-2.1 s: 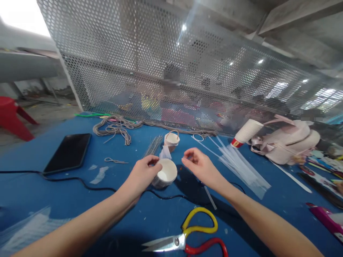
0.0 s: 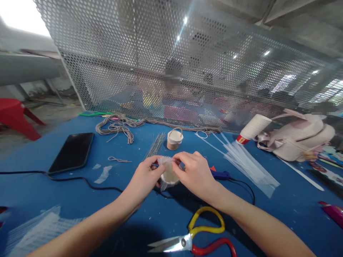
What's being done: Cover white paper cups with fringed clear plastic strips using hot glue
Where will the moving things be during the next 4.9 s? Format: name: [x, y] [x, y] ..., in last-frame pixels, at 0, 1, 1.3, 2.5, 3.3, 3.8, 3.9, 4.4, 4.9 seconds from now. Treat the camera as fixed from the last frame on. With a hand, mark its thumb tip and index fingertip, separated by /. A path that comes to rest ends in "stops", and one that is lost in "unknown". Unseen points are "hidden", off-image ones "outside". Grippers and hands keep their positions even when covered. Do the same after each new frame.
right hand: [174, 162]/[173, 165] [174, 157]/[173, 160] [174, 156]/[172, 160] [173, 160]/[173, 161] [181, 166]/[178, 162] [174, 166]/[173, 161] [176, 166]/[174, 162] [179, 162]/[177, 165] [178, 163]/[176, 165]

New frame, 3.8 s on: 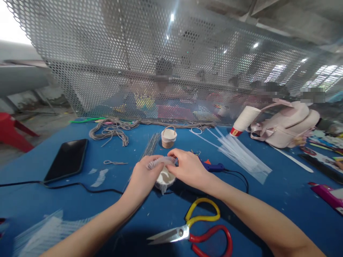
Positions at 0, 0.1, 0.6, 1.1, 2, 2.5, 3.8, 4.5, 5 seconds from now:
white paper cup: [166, 178] [165, 179] [166, 177] [166, 177] [164, 175] [165, 171] [164, 176] [163, 179] [163, 180]
fringed clear plastic strip: [161, 161] [161, 162] [162, 159] [163, 158] [157, 166] [155, 169] [152, 178] [150, 182] [151, 187]
blue hot glue gun: [213, 167] [213, 167] [213, 167] [213, 167] [213, 167] [213, 167] [213, 167] [188, 173] [178, 183]
left hand: [162, 163]/[165, 160] [161, 164]/[163, 156] [164, 165]/[167, 159] [165, 163]/[167, 162] [160, 170]/[162, 169] [159, 170]/[161, 162] [156, 174]/[153, 170] [151, 177]/[151, 174] [153, 179]/[152, 179]
right hand: [169, 164]/[167, 159] [170, 163]/[168, 160] [173, 160]/[171, 162] [172, 160]/[170, 162] [163, 173]/[166, 178] [155, 197]/[160, 189] [208, 175]/[205, 171] [185, 186]/[188, 191] [180, 194]/[180, 197]

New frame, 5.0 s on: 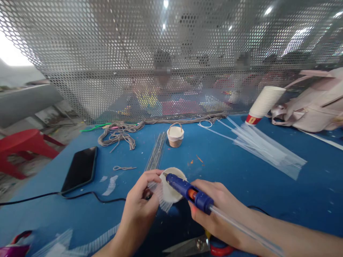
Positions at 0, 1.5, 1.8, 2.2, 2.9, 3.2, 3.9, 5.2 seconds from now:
white paper cup: [173, 186] [174, 183] [174, 183] [174, 183] [178, 181] [179, 180] stops
fringed clear plastic strip: [160, 195] [162, 194] [163, 194] [163, 193] [167, 189] [166, 184] [167, 184] [164, 183]
blue hot glue gun: [189, 192] [187, 200] [186, 201] [187, 199] [188, 198] [188, 198] [187, 196] [186, 199]
left hand: [162, 186]/[161, 186] [160, 187]/[161, 185] [160, 186]/[162, 183] [160, 187]/[162, 185] [164, 183]/[165, 182] [166, 183]/[166, 179] [167, 182]/[168, 178] [163, 188]/[167, 180]
right hand: [194, 201]/[194, 205] [203, 214]/[195, 213] [203, 215]/[195, 212] [203, 212]/[194, 209] [207, 211]/[196, 207] [207, 211]/[195, 205] [210, 206]/[197, 204] [206, 210]/[193, 204]

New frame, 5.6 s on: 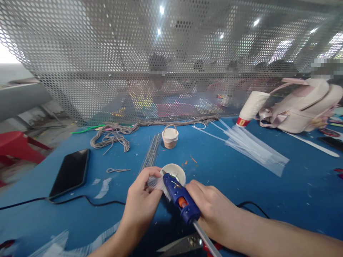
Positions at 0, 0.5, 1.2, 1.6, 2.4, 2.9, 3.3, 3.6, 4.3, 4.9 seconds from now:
fringed clear plastic strip: [158, 184] [161, 184] [163, 186] [163, 185] [159, 188] [159, 191] [162, 188] [165, 179] [176, 166] [175, 163]
blue hot glue gun: [180, 197] [181, 196] [183, 195] [184, 195] [183, 196] [189, 193] [203, 170] [201, 170] [222, 170] [222, 170]
left hand: [156, 190]/[161, 180] [158, 187]/[161, 180] [161, 184]/[162, 181] [159, 188]/[162, 182] [166, 183]/[162, 183] [165, 184]/[162, 182] [165, 182]/[163, 178] [166, 179]/[166, 169] [170, 174]/[168, 169] [169, 174]/[167, 169]
right hand: [196, 209]/[187, 205] [197, 207]/[188, 202] [203, 207]/[190, 202] [203, 205]/[191, 202] [196, 207]/[189, 203] [198, 201]/[194, 202] [215, 177]/[206, 170] [208, 176]/[201, 168] [179, 166]/[179, 171] [178, 163]/[180, 168]

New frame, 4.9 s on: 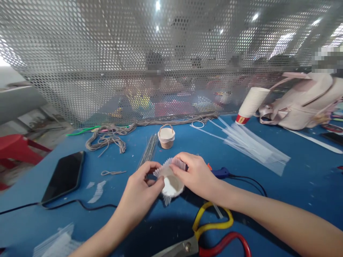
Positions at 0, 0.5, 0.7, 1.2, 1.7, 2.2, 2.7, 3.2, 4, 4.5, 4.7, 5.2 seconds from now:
white paper cup: [172, 183] [172, 184] [172, 184] [171, 184] [172, 186] [171, 186] [170, 185] [170, 184] [176, 189] [175, 182] [178, 178] [178, 180]
fringed clear plastic strip: [170, 165] [169, 165] [168, 165] [167, 165] [168, 165] [168, 165] [166, 166] [167, 164] [167, 178] [171, 178] [170, 171] [168, 167]
blue hot glue gun: [219, 173] [219, 173] [219, 173] [219, 173] [219, 173] [219, 173] [219, 173] [219, 173] [219, 173] [219, 173] [219, 173] [202, 172]
left hand: [163, 177]/[162, 171] [164, 172]/[165, 171] [164, 172]/[166, 174] [162, 170]/[162, 176] [167, 169]/[165, 169] [166, 169]/[166, 173] [166, 168]/[165, 172] [162, 171]/[160, 167] [168, 184]/[164, 173] [165, 175]/[177, 175] [166, 175]/[173, 182] [173, 172]/[171, 167]
right hand: [173, 165]/[175, 170] [171, 164]/[174, 169] [171, 165]/[174, 170] [171, 164]/[175, 170] [170, 165]/[174, 170] [173, 164]/[174, 169] [174, 167]/[173, 169] [178, 167]/[174, 168] [179, 181]/[175, 182] [174, 192]/[170, 190] [184, 203]/[176, 197] [210, 183]/[198, 168]

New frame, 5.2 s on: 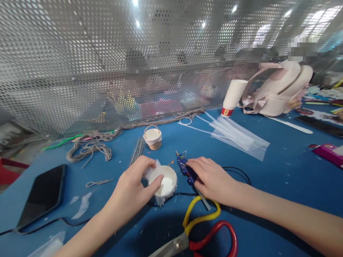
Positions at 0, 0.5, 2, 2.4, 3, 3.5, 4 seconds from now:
white paper cup: [165, 182] [164, 182] [163, 187] [164, 189] [169, 193] [168, 191] [167, 189]
fringed clear plastic strip: [153, 171] [153, 172] [154, 186] [155, 193] [158, 195] [156, 193] [156, 193]
blue hot glue gun: [188, 170] [188, 163] [184, 203] [186, 202] [191, 208] [186, 203] [184, 204]
left hand: [158, 174]/[156, 170] [153, 177]/[159, 166] [154, 185]/[157, 188] [160, 203]/[163, 189] [159, 215]/[172, 209] [161, 216]/[166, 197] [161, 206]/[165, 200]
right hand: [198, 179]/[186, 166] [199, 172]/[189, 158] [191, 215]/[184, 211] [192, 213]/[189, 211] [196, 229]/[190, 221] [192, 219]/[186, 213] [189, 217]/[183, 210]

